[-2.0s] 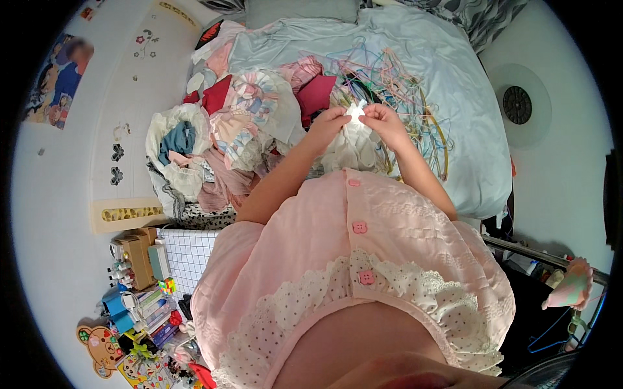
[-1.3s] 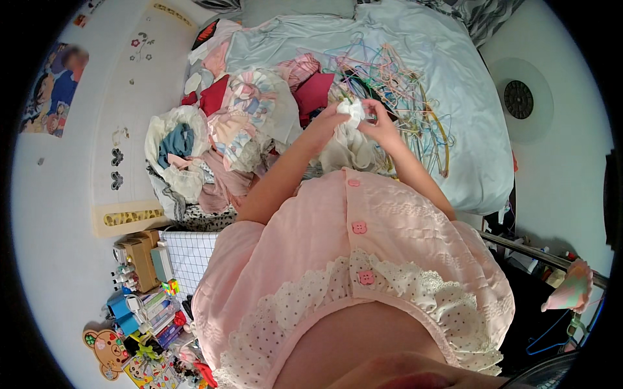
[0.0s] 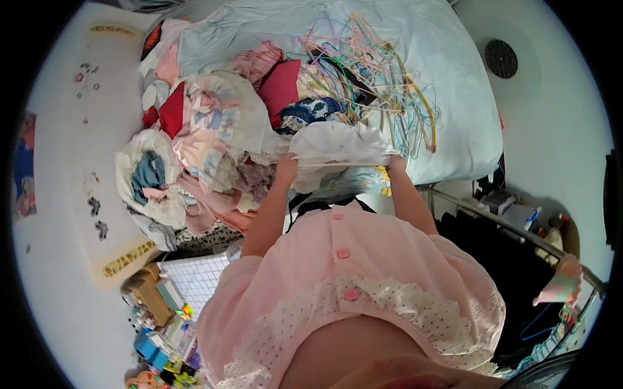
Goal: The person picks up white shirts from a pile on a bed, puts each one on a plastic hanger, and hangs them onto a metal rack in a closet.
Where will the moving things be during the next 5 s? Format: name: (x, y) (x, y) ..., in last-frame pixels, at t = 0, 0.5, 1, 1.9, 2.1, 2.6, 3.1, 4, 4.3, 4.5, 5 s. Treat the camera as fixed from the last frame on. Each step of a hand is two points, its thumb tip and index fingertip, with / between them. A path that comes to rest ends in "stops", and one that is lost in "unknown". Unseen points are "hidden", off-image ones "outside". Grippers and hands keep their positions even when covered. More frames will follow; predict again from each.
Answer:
white button-up shirt: (339, 152) (349, 148) (355, 147) (354, 148) (359, 147) (357, 147) (353, 147) (349, 139) (350, 142) (348, 143) (341, 146)
blue plastic hanger: hidden hidden (435, 117) (435, 117) (435, 117) (435, 117) (439, 117) (447, 97) (447, 100) (453, 103) (458, 113)
beige hanger: hidden (402, 141) (402, 141) (402, 141) (402, 141) (402, 141) (402, 141) (394, 121) (400, 122) (397, 123) (390, 142)
left hand: (296, 162)/(299, 158) (322, 147)/(324, 142) (344, 138)/(340, 131) (348, 141)/(345, 136) (362, 139)/(360, 135) (363, 142)/(360, 137) (362, 145)/(360, 140) (389, 131)/(385, 122) (401, 145)/(393, 126) (390, 148)/(387, 130) (380, 142)/(374, 138)
right hand: (391, 155)/(388, 153) (395, 151)/(391, 149) (436, 131)/(424, 136) (398, 127)/(397, 129) (378, 131)/(377, 131) (421, 163)/(422, 163) (424, 153)/(420, 154) (417, 122)/(417, 116) (420, 124)/(418, 120) (424, 125)/(422, 120) (443, 135)/(439, 132)

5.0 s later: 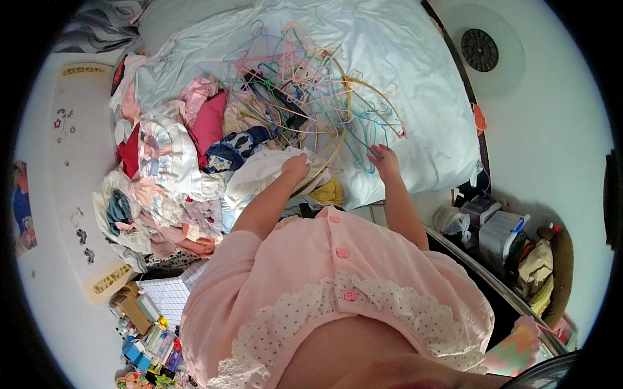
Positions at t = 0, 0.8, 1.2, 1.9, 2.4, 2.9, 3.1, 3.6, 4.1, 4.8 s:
white button-up shirt: (268, 175) (263, 176) (263, 176) (265, 173) (277, 182) (238, 183) (228, 190) (216, 194) (206, 200) (214, 207)
blue plastic hanger: (370, 131) (364, 133) (365, 138) (394, 155) (389, 175) (260, 179) (223, 184) (215, 197) (200, 221) (211, 199)
beige hanger: (327, 161) (323, 165) (322, 166) (325, 165) (304, 171) stops
left hand: (309, 166)/(304, 161) (302, 169)/(298, 162) (302, 169)/(298, 163) (303, 163)/(300, 156) (282, 164)/(282, 158) (210, 148)/(209, 139) (193, 156)/(196, 149) (192, 174)/(189, 168) (176, 170)/(176, 167) (188, 176)/(186, 172)
right hand: (381, 149)/(379, 145) (357, 151)/(364, 158) (357, 169)/(373, 168) (389, 185)/(407, 177) (380, 196)/(400, 192) (326, 180)/(335, 150) (302, 178)/(306, 145) (281, 163)/(280, 167) (273, 182)/(276, 187) (248, 159)/(262, 167)

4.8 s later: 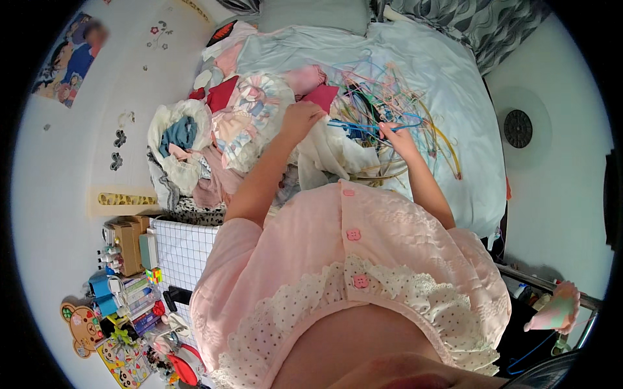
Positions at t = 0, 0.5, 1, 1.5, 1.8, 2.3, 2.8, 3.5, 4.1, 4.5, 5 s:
white button-up shirt: (329, 154) (335, 134) (331, 114) (335, 138) (345, 142) (336, 139) (334, 137) (342, 146) (346, 145) (346, 145) (339, 154)
blue plastic hanger: (368, 126) (389, 116) (410, 115) (393, 105) (379, 91) (367, 78) (348, 82) (334, 118) (333, 111) (347, 113) (355, 100)
left hand: (325, 115)/(318, 113) (318, 122)/(316, 115) (293, 84)/(295, 80) (330, 96)/(331, 87) (349, 107)/(349, 102) (343, 90)/(340, 86) (328, 94)/(326, 88) (303, 120)/(301, 115) (308, 119)/(306, 113) (321, 121)/(319, 115) (345, 132)/(342, 120)
right hand: (381, 125)/(384, 138) (401, 114)/(402, 128) (426, 113)/(426, 129) (407, 103)/(410, 120) (376, 94)/(380, 111) (352, 112)/(358, 99) (346, 133)/(348, 117) (397, 140)/(395, 134) (390, 119)/(390, 109) (381, 123)/(379, 115) (349, 128)/(352, 108)

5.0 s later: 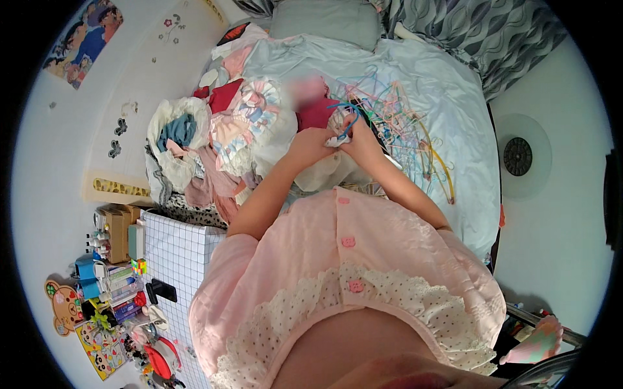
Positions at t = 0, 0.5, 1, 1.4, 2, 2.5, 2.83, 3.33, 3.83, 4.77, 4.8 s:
white button-up shirt: (329, 170) (325, 144) (331, 140) (351, 143) (348, 153) (356, 161) (355, 162) (348, 160) (345, 163) (353, 134) (352, 130)
blue plastic hanger: (350, 117) (287, 112) (287, 110) (322, 112) (321, 117) (328, 130) (331, 132) (319, 123) (347, 116) (359, 78) (359, 75)
left hand: (337, 149)/(336, 136) (286, 123)/(284, 117) (292, 121)/(289, 114) (322, 125)/(320, 116) (320, 126)/(315, 120) (324, 135)/(322, 130) (326, 138)/(325, 134) (317, 131)/(315, 125) (310, 128)/(307, 118) (320, 116)/(320, 111) (325, 119)/(325, 112)
right hand: (341, 144)/(347, 125) (375, 142)/(377, 130) (414, 134)/(411, 125) (393, 130)/(413, 110) (401, 142)/(401, 137) (387, 148)/(387, 146) (388, 141)/(389, 141) (383, 153)/(386, 148) (403, 138)/(405, 137) (364, 124)/(369, 125) (357, 122)/(361, 125)

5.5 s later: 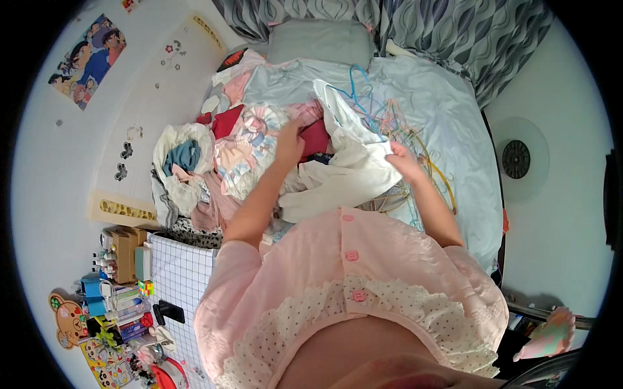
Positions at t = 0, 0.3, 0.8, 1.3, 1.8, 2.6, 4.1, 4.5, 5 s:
white button-up shirt: (349, 170) (365, 169) (343, 159) (349, 154) (346, 164) (345, 176) (361, 162) (367, 146) (358, 152)
blue plastic hanger: (358, 109) (359, 121) (349, 98) (319, 98) (331, 116) (349, 138) (417, 120) (446, 111) (413, 118)
left hand: (301, 140)/(306, 125) (294, 118)/(297, 102) (274, 111)/(273, 105) (252, 134)/(251, 128) (263, 138)/(262, 134) (279, 152)/(279, 146) (296, 163)/(296, 153) (294, 152)/(291, 146) (276, 149)/(273, 142)
right hand: (381, 157)/(372, 144) (413, 157)/(401, 151) (412, 140)/(412, 126) (434, 139)/(435, 131) (427, 160)/(426, 152) (406, 149)/(408, 146) (450, 142)/(449, 141) (458, 146)/(456, 145) (442, 148)/(442, 147)

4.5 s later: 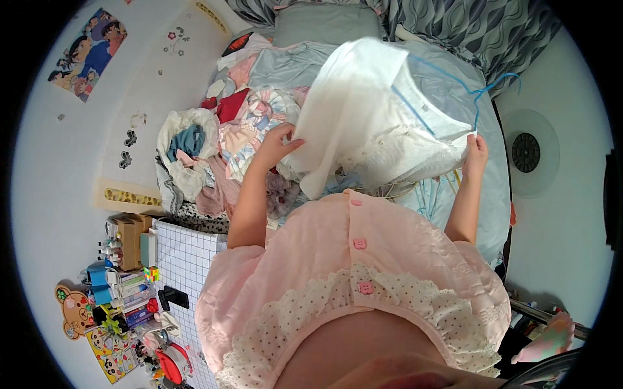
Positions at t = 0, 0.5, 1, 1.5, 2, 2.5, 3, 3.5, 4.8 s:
white button-up shirt: (375, 131) (365, 137) (360, 164) (359, 165) (354, 158) (370, 140) (363, 154) (378, 220) (360, 385)
blue plastic hanger: (458, 99) (423, 104) (373, 130) (355, 128) (328, 114) (315, 89) (339, 96) (391, 167) outside
left hand: (299, 137)/(296, 130) (281, 133)/(278, 126) (306, 135)/(302, 126) (297, 138)/(296, 132) (273, 134)/(270, 129) (270, 120)/(269, 118) (280, 113)/(278, 110) (320, 139)/(321, 133) (393, 360)/(398, 356)
right hand: (469, 135)/(467, 134) (453, 136)/(453, 136) (421, 144)/(422, 142) (420, 148)/(421, 140) (424, 170)/(423, 166) (449, 166)/(450, 160) (444, 210)/(443, 208) (421, 278)/(426, 273) outside

